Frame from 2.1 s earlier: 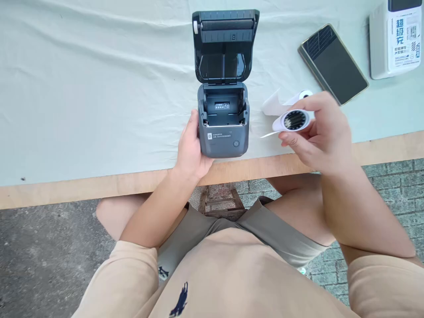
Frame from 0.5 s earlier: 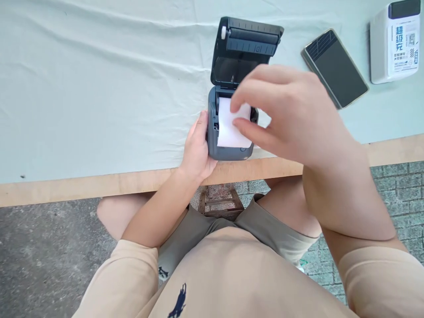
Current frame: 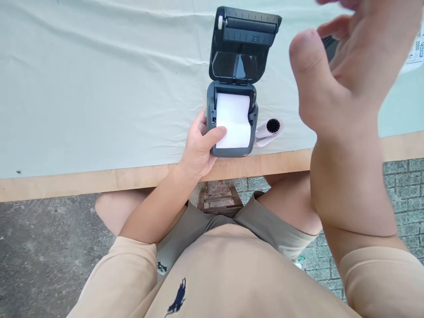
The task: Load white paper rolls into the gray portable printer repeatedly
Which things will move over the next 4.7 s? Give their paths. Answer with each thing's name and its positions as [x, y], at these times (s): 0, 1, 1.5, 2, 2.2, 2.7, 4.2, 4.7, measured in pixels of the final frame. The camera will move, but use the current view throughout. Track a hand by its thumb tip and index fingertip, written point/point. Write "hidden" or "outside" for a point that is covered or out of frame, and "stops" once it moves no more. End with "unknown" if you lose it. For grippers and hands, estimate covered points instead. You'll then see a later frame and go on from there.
white paper roll with small core: [233, 113] [230, 140] [227, 137] [229, 113] [236, 121] [344, 35] hidden [308, 85]
white paper roll with large black core: [268, 131] [268, 131] [268, 131] [268, 131] [268, 131] [268, 131] [243, 115] [239, 146]
left hand: [228, 121]/[225, 109] [221, 112]/[225, 109] [196, 97]/[223, 105] [199, 98]/[220, 103] [203, 102]/[222, 108] [197, 99]/[220, 106] [202, 97]/[223, 107] [203, 98]/[226, 112]
right hand: [264, 110]/[249, 105] [237, 119]/[233, 89] [239, 134]/[222, 87] [241, 120]/[236, 104] [245, 114]/[240, 113] [281, 115]/[275, 99] [249, 124]/[246, 101] [250, 149]/[239, 137]

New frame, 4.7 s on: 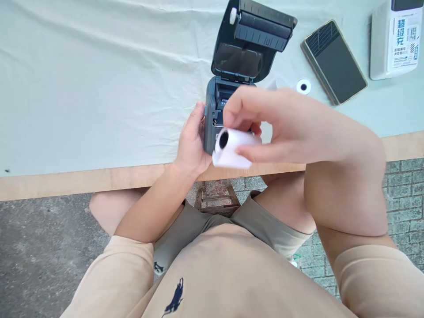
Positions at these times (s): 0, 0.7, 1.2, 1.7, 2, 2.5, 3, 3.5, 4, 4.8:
gray portable printer: [225, 108] [228, 111] [230, 111] [232, 112] [232, 116] [228, 116] [227, 115] [229, 111] stops
white paper roll with large black core: [236, 146] [236, 110] [233, 113] [231, 114] [232, 138] [227, 138] [224, 138] [229, 115] [235, 122] [276, 128]
left hand: [201, 96]/[224, 111] [216, 110]/[223, 105] [217, 108]/[222, 105] [228, 123]/[223, 107] [229, 120]/[225, 108] [217, 106]/[225, 106] [195, 97]/[218, 103] [196, 97]/[215, 102] [210, 104]/[219, 110] [195, 94]/[220, 103]
right hand: [247, 148]/[237, 136] [238, 114]/[233, 102] [243, 121]/[242, 124] [278, 53]/[272, 23] [246, 101]/[244, 92] [234, 110]/[238, 86] [239, 134]/[231, 86] [319, 16]/[306, 43] [245, 117]/[238, 111] [279, 137]/[283, 120]

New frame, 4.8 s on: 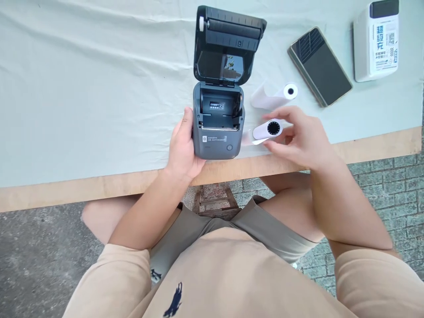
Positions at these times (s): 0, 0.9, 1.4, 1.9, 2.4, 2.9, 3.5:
white paper roll with small core: [279, 97] [229, 148] [222, 119] [218, 117] [216, 115] [218, 116] [218, 119]
left hand: [185, 101]/[211, 109] [189, 103]/[213, 112] [186, 101]/[210, 110] [216, 129]/[211, 115] [204, 119]/[210, 116] [214, 126]/[213, 114] [215, 128]/[214, 118]
right hand: [270, 140]/[274, 124] [238, 156]/[227, 148] [229, 117]/[213, 99] [233, 109]/[228, 111] [239, 121]/[222, 113] [243, 119]/[235, 129] [235, 129]/[222, 125]

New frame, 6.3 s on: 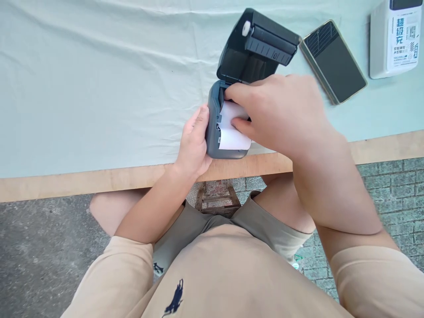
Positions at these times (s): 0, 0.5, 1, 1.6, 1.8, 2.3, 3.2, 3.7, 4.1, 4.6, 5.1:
white paper roll with small core: [233, 121] [257, 110] [288, 95] stops
white paper roll with large black core: [275, 128] [275, 128] [275, 128] [249, 145] [242, 118] [230, 111] [229, 120] [227, 140] [224, 141] [226, 137] [234, 121]
left hand: [202, 100]/[220, 108] [198, 99]/[218, 104] [199, 95]/[221, 104] [201, 98]/[221, 105] [201, 98]/[221, 105] [194, 97]/[217, 104] [227, 130]/[220, 109] [216, 111]/[218, 106] [198, 101]/[224, 105] [198, 96]/[217, 106] [204, 101]/[221, 109]

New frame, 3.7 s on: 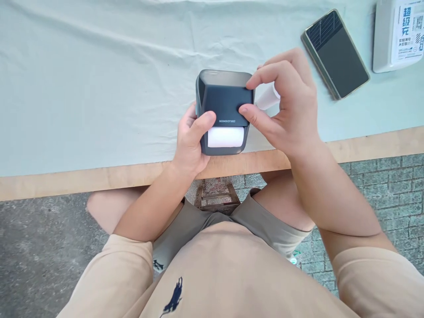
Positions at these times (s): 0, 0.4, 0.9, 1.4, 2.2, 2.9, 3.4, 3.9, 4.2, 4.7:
white paper roll with small core: [268, 97] [268, 97] [268, 97] [268, 97] [268, 97] [304, 59] [235, 108] [232, 108] [233, 108] [237, 111]
white paper roll with large black core: [225, 137] [223, 138] [225, 134] [233, 117] [285, 124] [259, 138] stops
left hand: [214, 106]/[217, 102] [195, 97]/[222, 101] [195, 91]/[216, 102] [202, 96]/[219, 105] [192, 88]/[218, 97] [211, 102]/[224, 101] [208, 101]/[221, 106] [202, 101]/[218, 112] [204, 99]/[222, 104] [216, 101]/[224, 110]
right hand: [238, 104]/[242, 94] [238, 115]/[236, 87] [243, 116]/[261, 80] [239, 110]/[238, 111] [278, 138]/[280, 124] [299, 72]/[308, 40] [235, 113]/[221, 100] [235, 109]/[227, 106] [235, 109]/[228, 104] [240, 110]/[238, 108]

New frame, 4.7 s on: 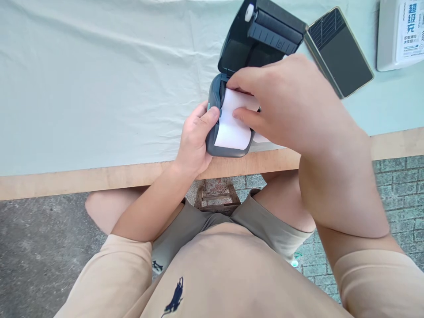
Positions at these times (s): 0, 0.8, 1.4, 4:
gray portable printer: [230, 110] [230, 108] [229, 116] [222, 104]
white paper roll with small core: [237, 110] [232, 111] [226, 140] hidden
left hand: [215, 100]/[224, 109] [229, 118]/[224, 105] [216, 105]/[222, 105] [192, 94]/[216, 95]
right hand: [240, 109]/[238, 107] [279, 16]/[258, 7] [231, 113]/[226, 83] unknown

